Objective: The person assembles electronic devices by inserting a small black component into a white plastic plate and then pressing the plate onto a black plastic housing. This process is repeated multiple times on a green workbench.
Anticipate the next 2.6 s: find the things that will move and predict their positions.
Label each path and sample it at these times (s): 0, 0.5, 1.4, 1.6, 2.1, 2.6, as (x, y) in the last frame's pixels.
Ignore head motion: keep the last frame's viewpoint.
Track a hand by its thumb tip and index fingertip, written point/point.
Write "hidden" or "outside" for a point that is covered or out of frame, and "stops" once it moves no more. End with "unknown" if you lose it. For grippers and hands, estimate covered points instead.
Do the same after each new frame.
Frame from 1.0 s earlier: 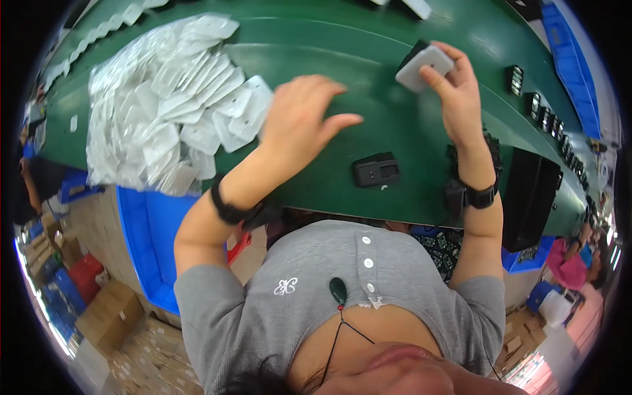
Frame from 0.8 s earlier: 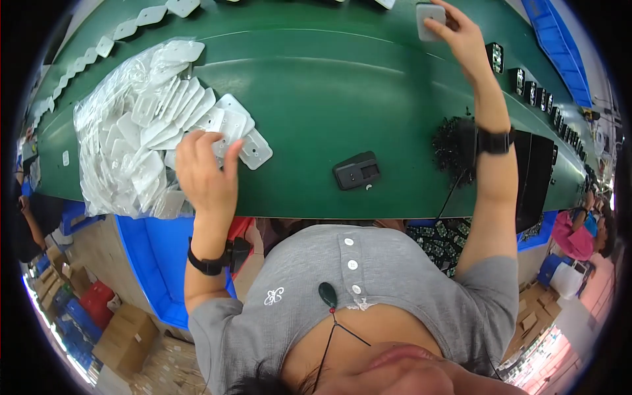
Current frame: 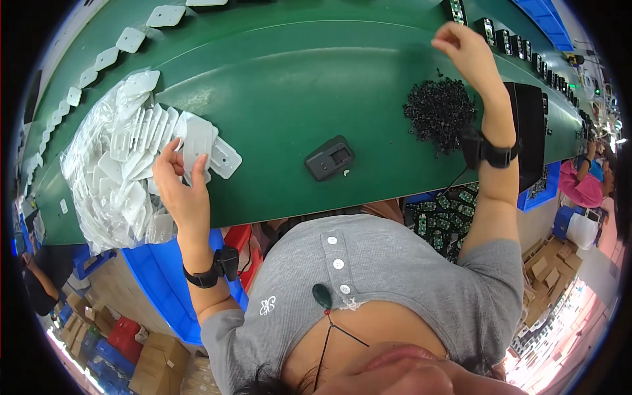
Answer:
white plastic plate: (197, 144) (243, 105) (310, 84) (312, 81) (308, 81) (316, 90)
left hand: (199, 156)/(180, 141) (236, 117)/(230, 95) (301, 95)/(301, 79) (301, 95)/(303, 86) (300, 91)/(293, 95) (293, 90)/(298, 75)
right hand: (435, 45)/(439, 32) (435, 63)/(436, 56) (317, 91)/(323, 86) (316, 86)/(324, 81) (310, 91)/(324, 88) (314, 95)/(327, 85)

